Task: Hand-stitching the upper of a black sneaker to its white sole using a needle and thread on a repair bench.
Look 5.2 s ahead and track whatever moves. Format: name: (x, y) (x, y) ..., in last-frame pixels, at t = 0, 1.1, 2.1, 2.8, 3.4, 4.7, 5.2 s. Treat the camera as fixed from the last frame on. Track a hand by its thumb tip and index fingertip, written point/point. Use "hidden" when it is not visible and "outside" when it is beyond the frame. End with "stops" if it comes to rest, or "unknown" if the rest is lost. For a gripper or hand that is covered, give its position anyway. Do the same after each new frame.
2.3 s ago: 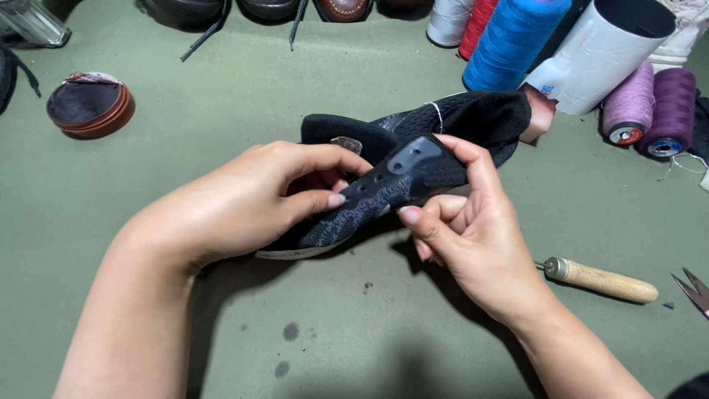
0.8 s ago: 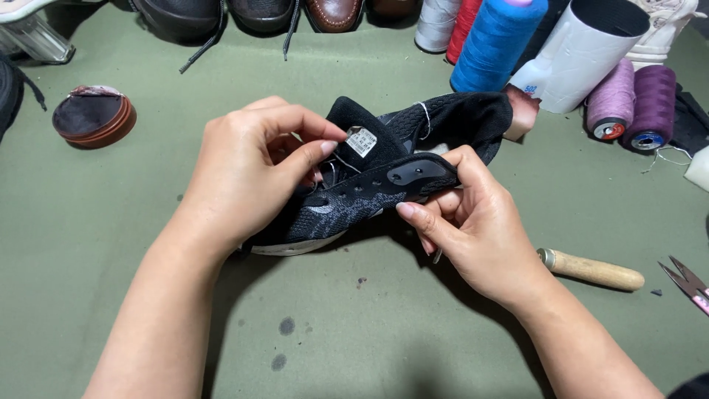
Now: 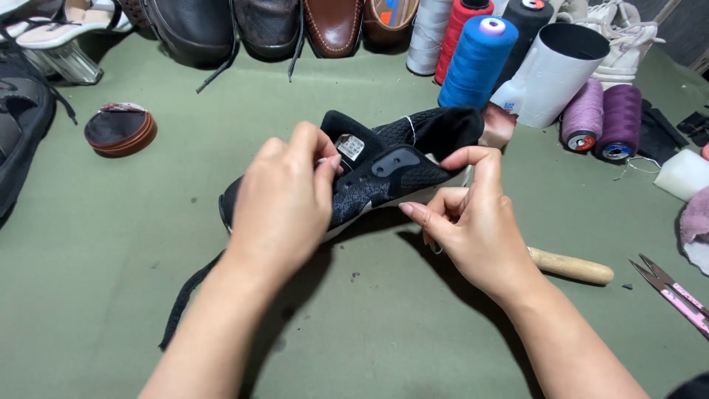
white stitching thread: (434, 246) (393, 216) (392, 220) (391, 217) (393, 216) (335, 208) (391, 217)
left hand: (332, 163)/(324, 160) (315, 161)/(320, 165) (332, 176)/(333, 176) (319, 165)/(325, 173) (314, 159)/(320, 168) (315, 310)/(322, 320) (373, 203)/(362, 151)
right hand: (408, 210)/(446, 174) (403, 226)/(401, 230) (411, 208)/(408, 228) (410, 208)/(404, 227) (408, 209)/(407, 229) (401, 216)/(401, 234) (400, 220)/(400, 231)

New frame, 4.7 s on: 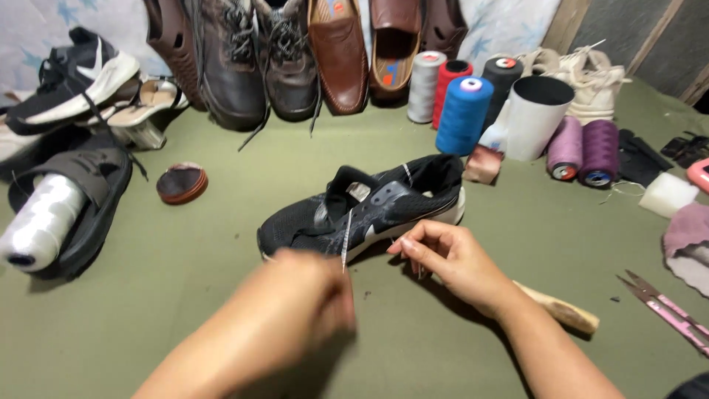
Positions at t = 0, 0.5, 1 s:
black sneaker with white sole: (366, 214) (377, 213) (381, 211)
white stitching thread: (347, 238) (394, 244) (393, 245)
left hand: (333, 321)/(339, 330) (378, 233)/(367, 192) (382, 236)/(367, 208)

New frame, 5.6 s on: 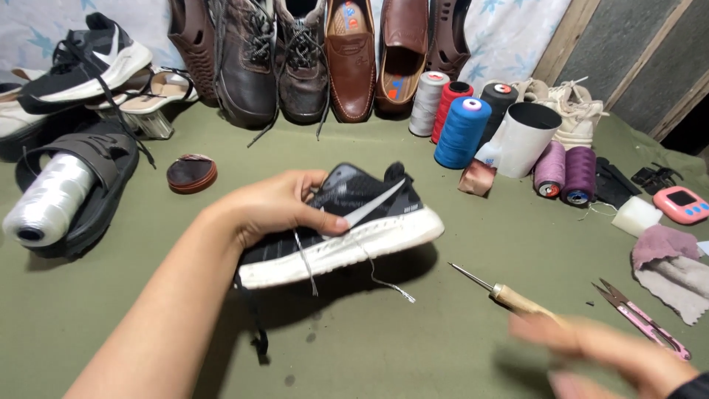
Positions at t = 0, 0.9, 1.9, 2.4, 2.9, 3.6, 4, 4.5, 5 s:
black sneaker with white sole: (346, 235) (362, 236) (359, 238) (349, 223) (353, 223) (353, 220) (353, 217) (362, 244) (369, 247)
wooden-handled stitching awl: (514, 300) (424, 302) (414, 258) (415, 257) (423, 263) (438, 260) (437, 263) (450, 277) (427, 315)
white stitching thread: (379, 279) (379, 279) (383, 272) (373, 236) (376, 250) (387, 241) (387, 240) (378, 305) (378, 305)
left hand: (351, 229)/(351, 203) (365, 231)/(374, 210) (364, 229)/(367, 215) (349, 214)/(348, 208) (334, 172)/(338, 198) (331, 196)/(328, 189) (334, 196)/(321, 188) (348, 211)/(348, 203) (352, 216)/(355, 210)

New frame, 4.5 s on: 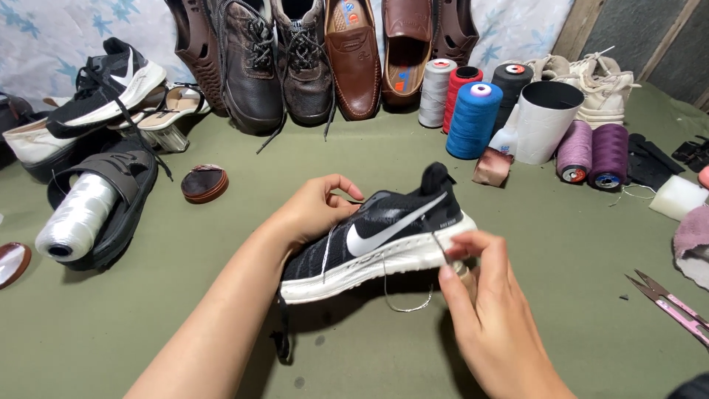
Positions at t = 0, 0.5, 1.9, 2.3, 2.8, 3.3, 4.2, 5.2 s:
black sneaker with white sole: (374, 241) (381, 244) (375, 244) (372, 230) (375, 221) (375, 228) (368, 239) (359, 244)
wooden-handled stitching awl: (459, 272) (439, 312) hidden (399, 250) hidden hidden (417, 267) (415, 272)
left hand: (359, 209)/(358, 201) (362, 214)/(365, 207) (363, 213)/(368, 209) (350, 202)/(363, 200) (360, 189)/(359, 185) (362, 221)/(363, 219) (345, 226)/(346, 234) (329, 235)/(339, 242)
right hand: (449, 269)/(453, 247) (432, 316)/(416, 291) (420, 290)/(405, 282) (393, 254)/(404, 242) (401, 237)/(415, 220) (408, 247)/(403, 254) (397, 264)/(399, 256) (403, 271)/(398, 266)

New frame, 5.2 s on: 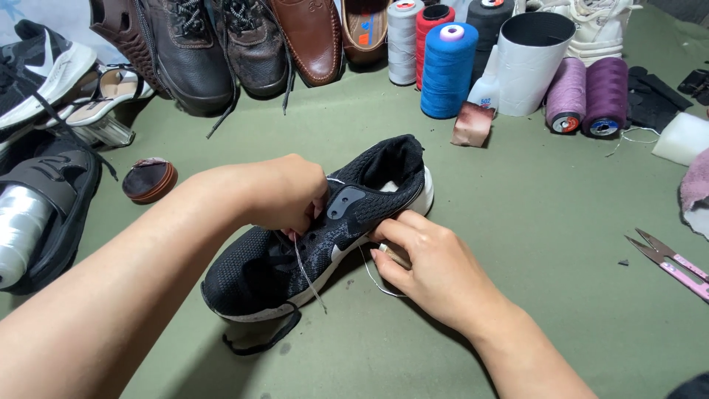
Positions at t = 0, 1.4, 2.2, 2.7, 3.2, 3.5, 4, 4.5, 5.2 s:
white stitching thread: (372, 277) (380, 264) (378, 266) (375, 264) (371, 260) (368, 260) (394, 280) stops
left hand: (294, 222)/(308, 227) (306, 208)/(308, 215) (309, 205)/(303, 215) (311, 210)/(310, 221) (302, 222)/(307, 237) (292, 232)/(303, 248) (356, 270)/(346, 251) (341, 273)/(338, 260) (337, 266)/(335, 275)
right hand: (378, 254)/(374, 248) (377, 253)/(392, 239) (376, 260)/(387, 244) (376, 262)/(389, 246) (380, 254)/(385, 242) (383, 251)/(379, 243) (384, 255)/(380, 246) (393, 259)/(381, 244) (395, 262)/(384, 249)

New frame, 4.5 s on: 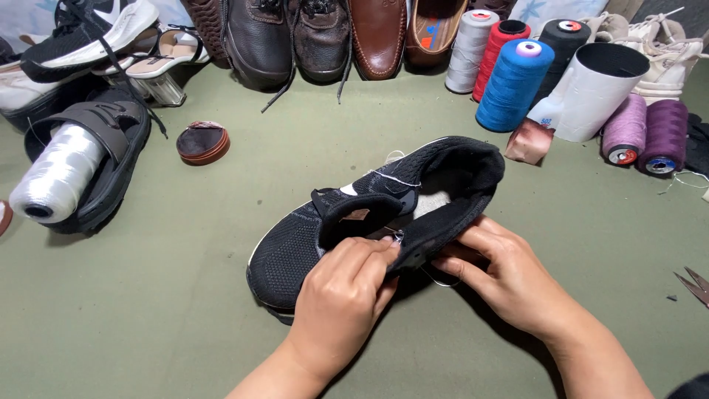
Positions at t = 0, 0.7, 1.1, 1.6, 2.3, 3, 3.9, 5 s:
black sneaker with white sole: (377, 216) (381, 221) (382, 222) (386, 222) (387, 200) stops
wooden-handled stitching awl: hidden hidden hidden hidden (435, 242) (439, 267) (445, 278) (452, 237)
white stitching thread: (436, 280) (437, 282) (438, 285) (439, 286) (420, 258) (418, 241) (424, 245) (440, 274)
left hand: (390, 266)/(394, 252) (394, 258)/(389, 267) (394, 260)/(383, 278) (393, 269)/(383, 271) (385, 237)/(370, 229) (382, 236)/(373, 229) (385, 233)/(378, 225) (388, 229)/(380, 229)
right hand: (440, 262)/(427, 245) (443, 265)/(430, 251) (445, 269)/(435, 253) (450, 272)/(451, 261) (435, 243)/(427, 227) (433, 261)/(425, 236) (442, 286)/(437, 257) (468, 247)/(449, 234)

